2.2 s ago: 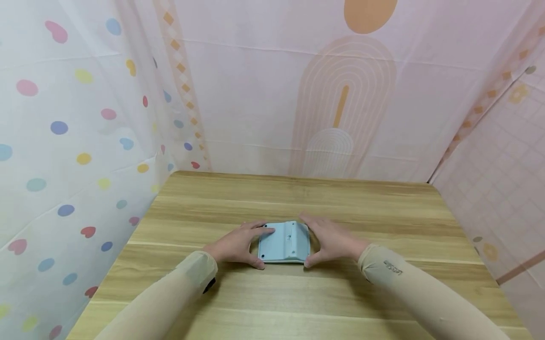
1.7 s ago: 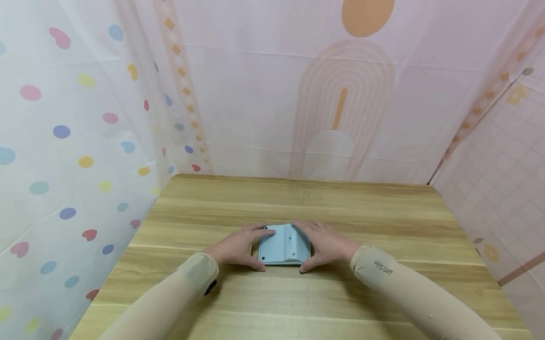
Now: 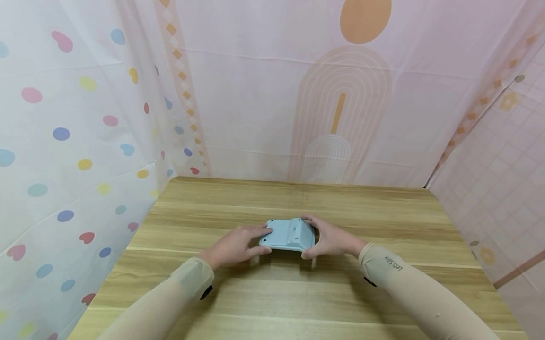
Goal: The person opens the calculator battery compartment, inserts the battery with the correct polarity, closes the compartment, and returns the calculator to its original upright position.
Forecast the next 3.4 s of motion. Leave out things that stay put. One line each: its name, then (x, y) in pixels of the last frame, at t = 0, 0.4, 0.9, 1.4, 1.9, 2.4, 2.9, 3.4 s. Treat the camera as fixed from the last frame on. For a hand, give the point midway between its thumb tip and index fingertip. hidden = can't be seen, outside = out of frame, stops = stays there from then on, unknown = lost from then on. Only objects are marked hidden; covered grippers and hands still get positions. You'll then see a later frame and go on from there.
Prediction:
light blue calculator: (286, 235) (287, 228) (281, 221) (280, 218) (279, 216) (280, 213) (282, 213) (286, 213)
left hand: (260, 238) (258, 229) (254, 219) (249, 213) (245, 211) (244, 210) (245, 210) (250, 214)
right hand: (289, 233) (290, 229) (290, 221) (288, 219) (290, 218) (293, 216) (296, 213) (301, 205)

